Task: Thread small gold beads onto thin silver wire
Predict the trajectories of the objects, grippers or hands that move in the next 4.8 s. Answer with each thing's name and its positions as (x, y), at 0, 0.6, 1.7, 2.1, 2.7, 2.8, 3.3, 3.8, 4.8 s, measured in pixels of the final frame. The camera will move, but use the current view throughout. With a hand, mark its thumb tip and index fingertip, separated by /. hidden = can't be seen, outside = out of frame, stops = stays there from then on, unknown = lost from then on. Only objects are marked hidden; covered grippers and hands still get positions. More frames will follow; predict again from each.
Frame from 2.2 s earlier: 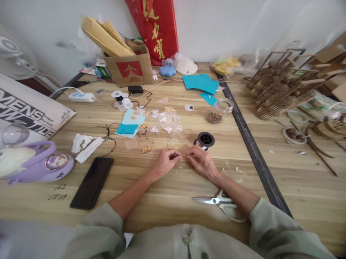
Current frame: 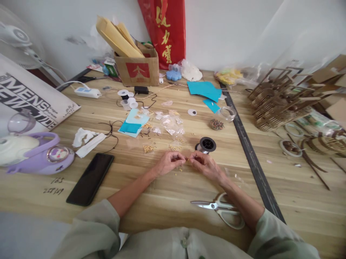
left hand: (187, 163)/(184, 163) (187, 164)/(184, 165) (184, 163)/(183, 165) (185, 163)/(184, 165) (185, 163)/(185, 164) (184, 162)/(185, 163) (186, 161)/(183, 162) (186, 163)/(184, 162) (174, 162)/(177, 165)
right hand: (190, 161)/(191, 163) (191, 158)/(193, 161) (187, 162)/(186, 156) (185, 165)/(182, 160) (185, 163)/(186, 163) (185, 163)/(186, 163) (187, 162)/(187, 163) (186, 163)/(186, 164) (190, 159)/(186, 158)

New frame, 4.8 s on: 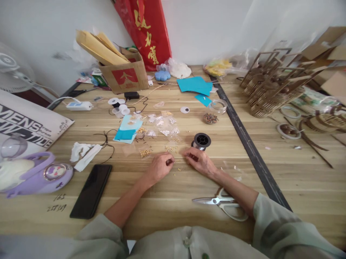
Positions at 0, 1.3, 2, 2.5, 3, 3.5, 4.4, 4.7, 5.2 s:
left hand: (171, 163)/(174, 165) (181, 163)/(181, 163) (180, 161)/(181, 162) (180, 162)/(181, 164) (181, 163)/(182, 164) (180, 163)/(182, 165) (175, 161)/(176, 164) stops
right hand: (186, 158)/(183, 157) (183, 163)/(182, 163) (184, 162)/(183, 163) (183, 162)/(183, 163) (183, 163)/(184, 163) (182, 164)/(183, 164) (190, 155)/(185, 156) (189, 156)/(185, 153) (190, 155)/(187, 156)

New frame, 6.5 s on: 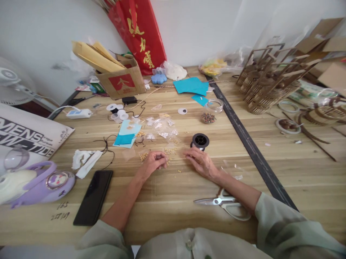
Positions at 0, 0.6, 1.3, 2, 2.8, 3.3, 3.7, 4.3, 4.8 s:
left hand: (170, 159)/(167, 162) (169, 160)/(166, 164) (174, 163)/(171, 166) (174, 162)/(171, 164) (174, 162)/(171, 165) (174, 162)/(171, 165) (174, 162)/(171, 165) (176, 164)/(175, 168) (180, 165)/(178, 170)

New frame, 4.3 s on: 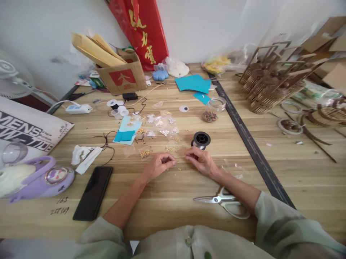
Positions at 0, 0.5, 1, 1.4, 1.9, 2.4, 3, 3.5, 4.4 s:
thin silver wire with gold beads: (180, 158) (183, 157) (185, 159) (188, 158) (188, 165) (189, 159) (185, 159) (180, 158) (177, 159)
left hand: (177, 162)/(175, 165) (181, 163)/(179, 168) (187, 170)/(183, 173) (186, 166)/(185, 170) (184, 165)/(183, 169) (184, 165)/(182, 168) (183, 166)/(181, 170) (176, 161)/(175, 165) (173, 160)/(174, 162)
right hand: (187, 158)/(185, 157) (187, 156)/(187, 154) (190, 152)/(189, 151) (195, 148)/(195, 146) (196, 168)/(194, 165) (202, 157)/(202, 160) (193, 152)/(196, 156) (192, 151)/(192, 153) (181, 161)/(183, 163)

